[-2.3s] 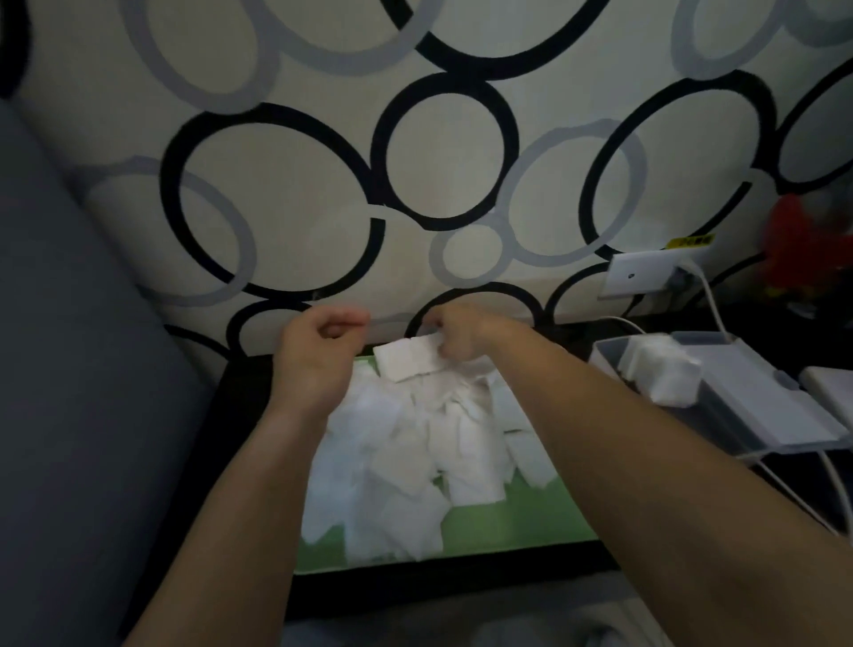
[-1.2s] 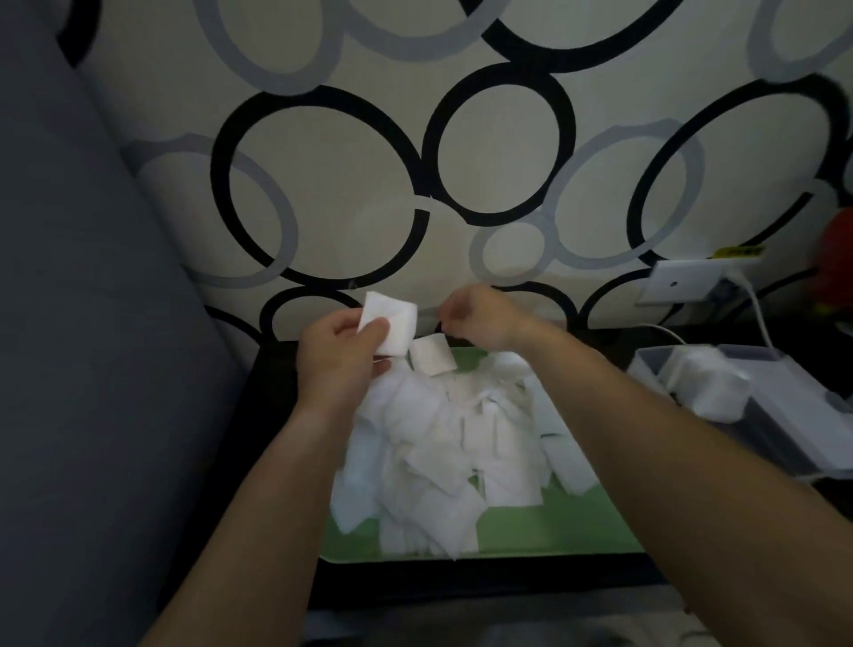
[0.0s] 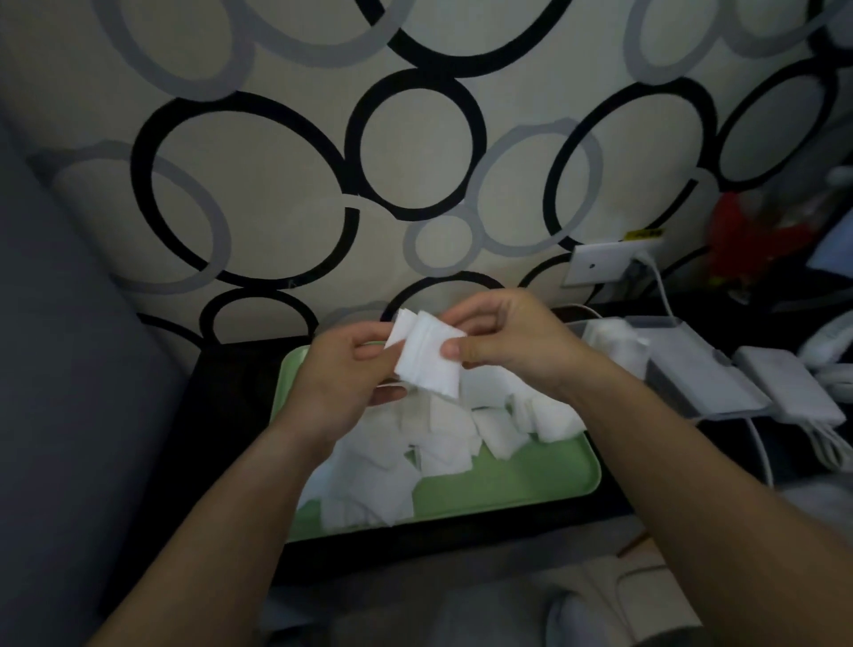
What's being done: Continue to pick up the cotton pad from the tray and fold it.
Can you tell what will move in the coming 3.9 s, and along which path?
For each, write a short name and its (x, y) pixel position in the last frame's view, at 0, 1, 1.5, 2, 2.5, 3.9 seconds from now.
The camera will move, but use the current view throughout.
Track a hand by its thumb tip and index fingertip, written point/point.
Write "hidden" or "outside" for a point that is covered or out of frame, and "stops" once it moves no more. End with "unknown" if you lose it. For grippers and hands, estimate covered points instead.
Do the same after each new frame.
stack of white cotton pads: (422, 350) (409, 347) (407, 353) (404, 355) (402, 358) (430, 357)
left hand: (412, 338)/(418, 328) (412, 343)/(407, 330) (409, 348)/(405, 333) (405, 349)/(402, 336) (405, 352)/(401, 340) (411, 330)/(433, 342)
right hand: (443, 354)/(438, 328) (466, 392)/(466, 393) (427, 440)/(448, 406) (446, 416)/(456, 420) (473, 389)/(482, 395) (437, 356)/(457, 360)

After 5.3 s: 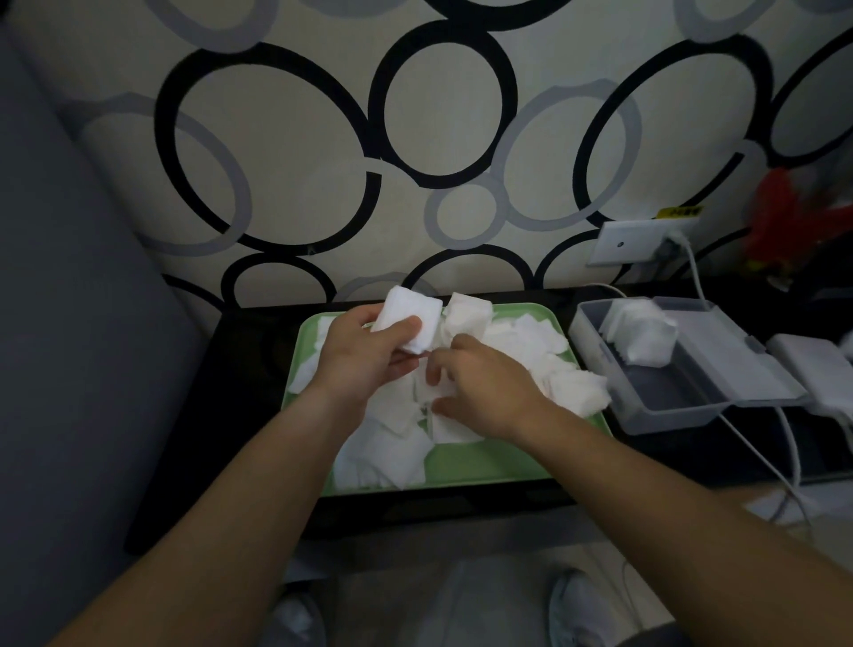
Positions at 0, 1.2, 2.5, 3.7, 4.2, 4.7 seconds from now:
stack of white cotton pads: (409, 319) (460, 333) (406, 321) (408, 323) (416, 329) (465, 349)
left hand: (415, 319)/(403, 309) (460, 332)/(458, 324) (411, 320)/(402, 308) (414, 320)/(404, 309) (422, 328)/(414, 316) (464, 362)/(464, 338)
right hand: (428, 399)/(431, 373) (477, 318)/(468, 308) (455, 422)/(457, 394) (491, 374)/(491, 372) (486, 339)/(479, 334) (482, 338)/(480, 335)

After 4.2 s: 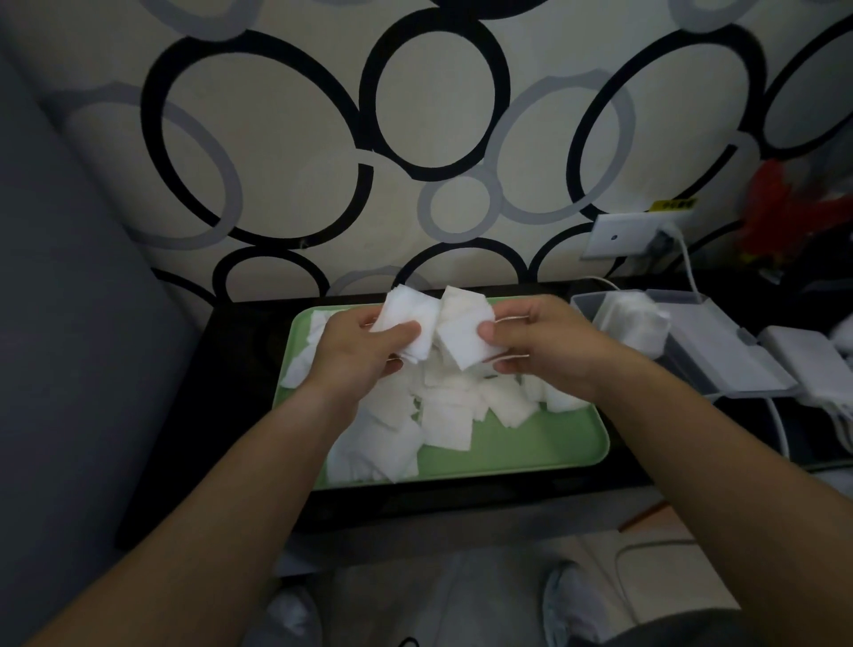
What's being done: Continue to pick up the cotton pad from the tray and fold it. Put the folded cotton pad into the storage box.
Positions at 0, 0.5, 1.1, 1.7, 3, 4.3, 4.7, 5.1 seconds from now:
stack of white cotton pads: (408, 321) (457, 341) (494, 348) (636, 334) (645, 340) (653, 337) stops
stack of white cotton pads: hidden hidden hidden hidden (501, 348) (493, 349) (492, 352) (466, 331)
left hand: (415, 320)/(406, 309) (456, 355)/(456, 331) (473, 363)/(504, 337) (618, 350)/(604, 325) (636, 371)/(637, 361) (400, 297)/(384, 322) (387, 295)/(406, 302) (440, 308)/(439, 300)
right hand: (478, 332)/(472, 327) (475, 331)/(473, 327) (497, 339)/(504, 326) (633, 335)/(623, 313) (664, 349)/(666, 314) (504, 332)/(494, 324) (494, 343)/(494, 335) (475, 316)/(472, 313)

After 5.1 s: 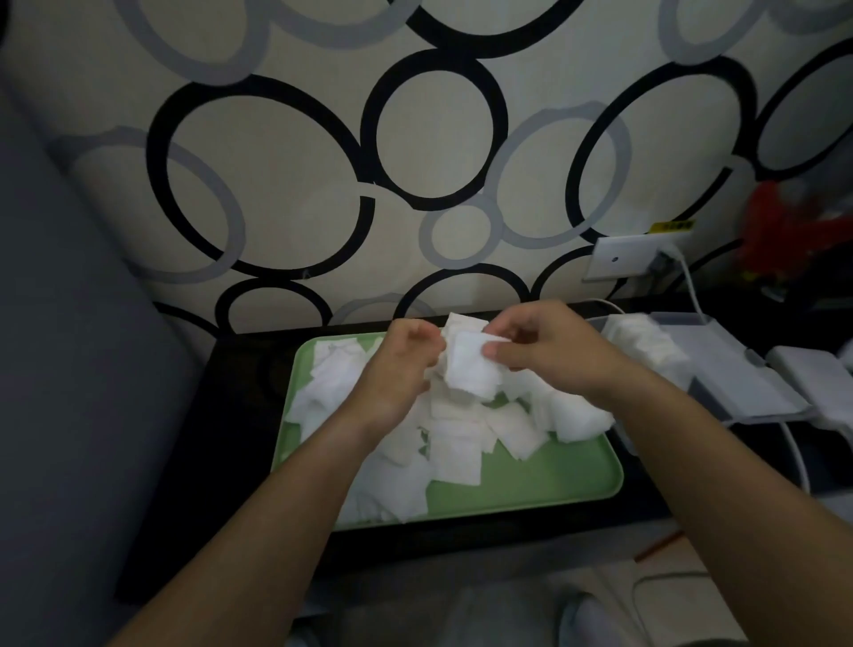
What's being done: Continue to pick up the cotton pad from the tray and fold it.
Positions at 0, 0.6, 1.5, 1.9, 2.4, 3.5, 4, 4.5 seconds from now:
stack of white cotton pads: (473, 364) (395, 345) (437, 355) (450, 375) (415, 348) (414, 334) (444, 368) (464, 360)
left hand: (446, 341)/(445, 332) (400, 340)/(396, 330) (445, 355)/(446, 337) (452, 391)/(464, 364) (418, 346)/(420, 333) (415, 329)/(403, 312) (450, 365)/(441, 349) (460, 356)/(463, 341)
right hand: (482, 348)/(479, 345) (472, 360)/(464, 338) (450, 341)/(444, 336) (443, 365)/(450, 357) (494, 299)/(486, 312) (489, 309)/(483, 304) (512, 338)/(496, 327) (479, 353)/(475, 342)

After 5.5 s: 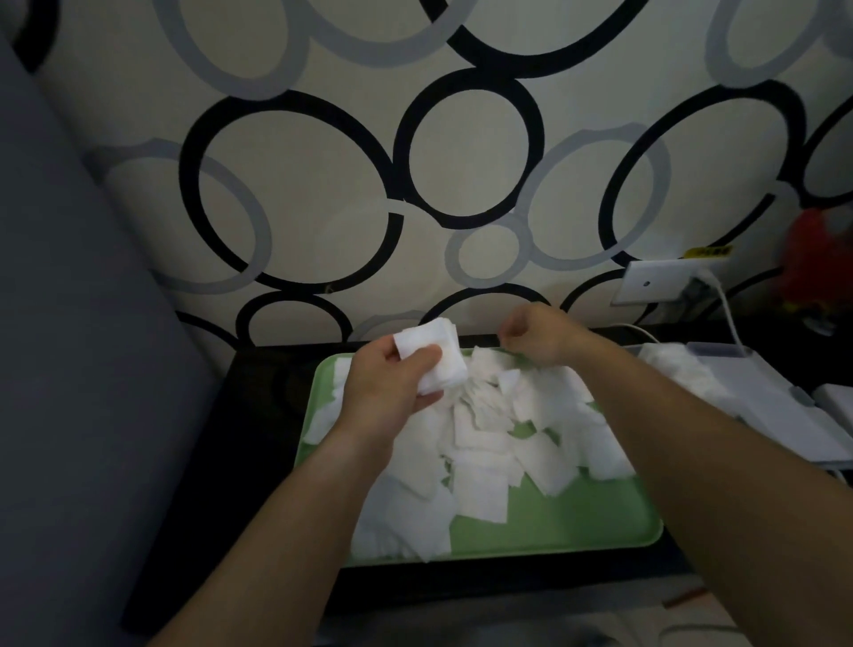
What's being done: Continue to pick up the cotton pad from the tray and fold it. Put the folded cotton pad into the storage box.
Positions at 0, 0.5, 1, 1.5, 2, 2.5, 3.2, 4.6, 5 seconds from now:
stack of white cotton pads: (432, 355) (426, 352) (454, 371) (489, 370) (505, 377) (506, 397) (495, 397) (581, 440) (752, 389)
left hand: (434, 343)/(426, 332) (429, 340)/(422, 329) (460, 358)/(452, 348) (481, 366)/(483, 349) (468, 335)/(498, 356) (498, 392)/(498, 381) (486, 390)/(478, 378) (579, 442)/(576, 410) (666, 421)/(674, 411)
right hand: (504, 339)/(498, 341) (497, 352)/(497, 343) (544, 336)/(538, 333) (499, 363)/(494, 353) (506, 365)/(514, 359) (550, 452)/(523, 428) (551, 418)/(539, 407) (567, 429)/(555, 386) (749, 383)/(741, 360)

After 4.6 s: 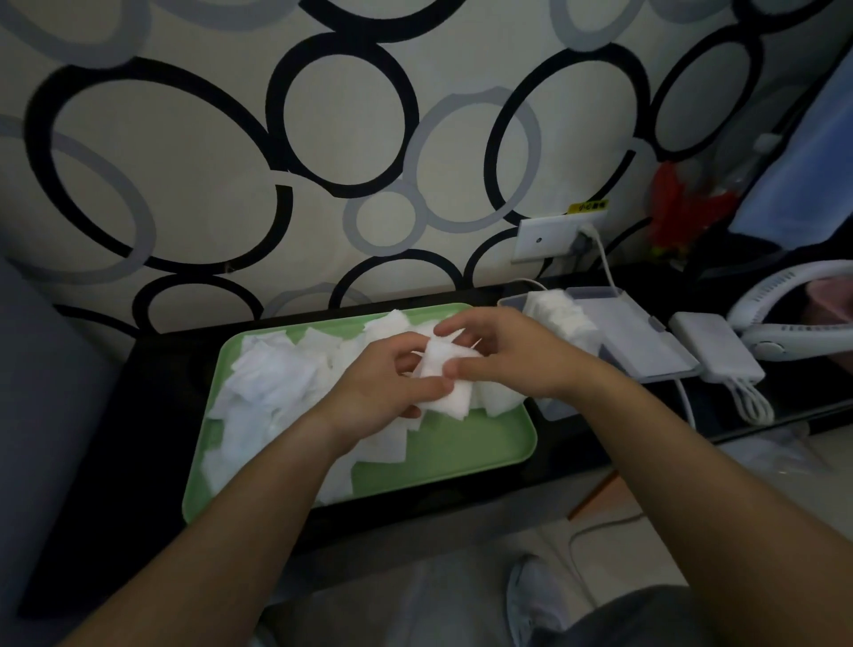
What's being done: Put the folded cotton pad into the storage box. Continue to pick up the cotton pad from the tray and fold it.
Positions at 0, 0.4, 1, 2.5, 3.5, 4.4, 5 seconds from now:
stack of white cotton pads: (446, 376) (590, 316) (590, 353) stops
stack of white cotton pads: hidden hidden hidden (481, 380) (409, 344) (415, 354) (451, 367)
left hand: (452, 380)/(451, 352) (526, 353)/(533, 344) (555, 369)/(562, 371) (428, 346)/(439, 350) (414, 331)/(413, 329) (428, 345)/(419, 335) (449, 363)/(458, 350)
right hand: (444, 371)/(435, 334) (592, 313)/(585, 294) (588, 345)/(561, 333) (505, 378)/(492, 372) (472, 396)/(470, 345) (469, 371)/(466, 339) (459, 372)/(458, 331)

